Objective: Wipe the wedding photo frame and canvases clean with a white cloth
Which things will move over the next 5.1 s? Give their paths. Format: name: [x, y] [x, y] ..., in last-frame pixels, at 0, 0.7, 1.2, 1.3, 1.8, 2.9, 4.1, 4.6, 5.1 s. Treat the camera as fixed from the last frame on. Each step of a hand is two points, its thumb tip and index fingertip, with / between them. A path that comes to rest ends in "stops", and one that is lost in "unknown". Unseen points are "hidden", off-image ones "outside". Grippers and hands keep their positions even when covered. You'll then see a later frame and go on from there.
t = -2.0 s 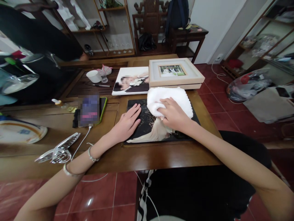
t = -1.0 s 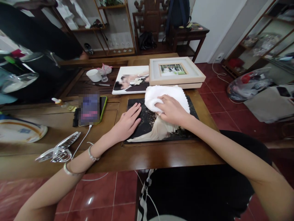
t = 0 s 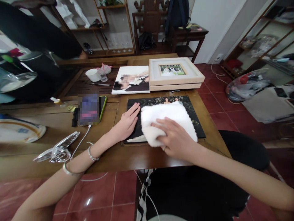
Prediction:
white fluffy cloth: [168, 122] [158, 105] [157, 134] [166, 132] [163, 101] [188, 96] [191, 96] [200, 119] [196, 122]
left hand: [138, 118]/[143, 107] [136, 112]/[139, 100] [136, 112]/[140, 103] [139, 116]/[143, 108] [142, 120]/[147, 113] [141, 118]/[142, 109] [140, 120]/[143, 107] stops
right hand: [160, 142]/[154, 140] [148, 120]/[143, 118] [155, 159]/[152, 159] [163, 155]/[158, 155] [151, 107]/[151, 107] [181, 105]/[187, 108] [185, 103]/[196, 106] [198, 137]/[202, 143] [197, 140]/[201, 147]

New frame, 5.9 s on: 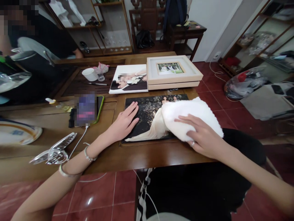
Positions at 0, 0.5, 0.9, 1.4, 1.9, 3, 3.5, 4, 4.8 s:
white fluffy cloth: [191, 119] [190, 123] [183, 95] [187, 118] [183, 118] [180, 135] [172, 102] [170, 113] [169, 101]
right hand: [187, 138]/[187, 142] [188, 141]/[187, 144] [175, 104]/[178, 105] [182, 137]/[180, 139] [179, 136]/[176, 137] [176, 158]/[175, 161] [164, 115]/[162, 114] [163, 131]/[159, 130] [162, 114]/[159, 112]

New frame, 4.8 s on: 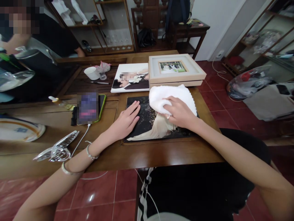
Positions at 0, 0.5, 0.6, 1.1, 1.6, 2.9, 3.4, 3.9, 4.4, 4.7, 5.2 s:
white fluffy cloth: [172, 100] [169, 112] [168, 121] [168, 111] [165, 99] [164, 105] [161, 125] [185, 114] [149, 95] [158, 95] [192, 93]
right hand: [164, 114]/[161, 111] [160, 131]/[156, 129] [160, 143]/[157, 141] [162, 130]/[157, 126] [156, 112]/[153, 110] [156, 120]/[151, 119] [158, 150]/[154, 149] [179, 130]/[180, 133] [136, 101]/[140, 104] [145, 100]/[149, 102] [184, 99]/[192, 104]

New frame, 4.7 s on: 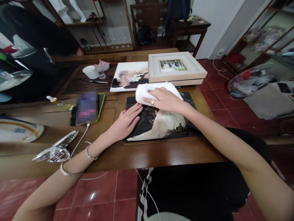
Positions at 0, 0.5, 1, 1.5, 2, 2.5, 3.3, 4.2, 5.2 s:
white fluffy cloth: [158, 94] [193, 92] [204, 134] [194, 96] [202, 106] [205, 126] [199, 127] [191, 107] [182, 98]
right hand: [145, 99]/[149, 102] [185, 98]/[193, 103] [201, 158]/[207, 165] [190, 105]/[202, 109] [197, 115]/[208, 121] [203, 146]/[213, 154] [195, 148]/[200, 155] [182, 121]/[184, 124] [174, 112]/[170, 113]

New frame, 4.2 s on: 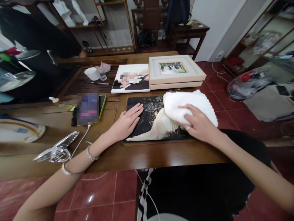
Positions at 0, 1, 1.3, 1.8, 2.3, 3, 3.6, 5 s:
white fluffy cloth: [190, 109] [181, 100] [185, 134] [178, 102] [178, 125] [171, 98] [176, 137] [179, 113]
right hand: [181, 122]/[183, 125] [173, 113]/[170, 114] [180, 156]/[178, 159] [168, 112]/[165, 112] [171, 147]/[168, 148] [161, 108]/[158, 106] [168, 163]/[166, 161] [169, 126]/[165, 124]

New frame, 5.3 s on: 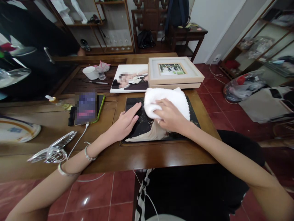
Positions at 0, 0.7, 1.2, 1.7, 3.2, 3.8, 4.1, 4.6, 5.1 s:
white fluffy cloth: [166, 104] [171, 126] [156, 100] [157, 98] [189, 107] [195, 114] [202, 138] [187, 101] [192, 113]
left hand: [138, 116]/[142, 104] [141, 118]/[145, 109] stops
right hand: [157, 118]/[152, 115] [170, 148]/[164, 148] [143, 107]/[147, 112] [146, 102]/[150, 107] [182, 118]/[188, 123] [187, 128]/[196, 135] [201, 162]/[210, 171] [180, 111]/[187, 115] [184, 126]/[192, 133]

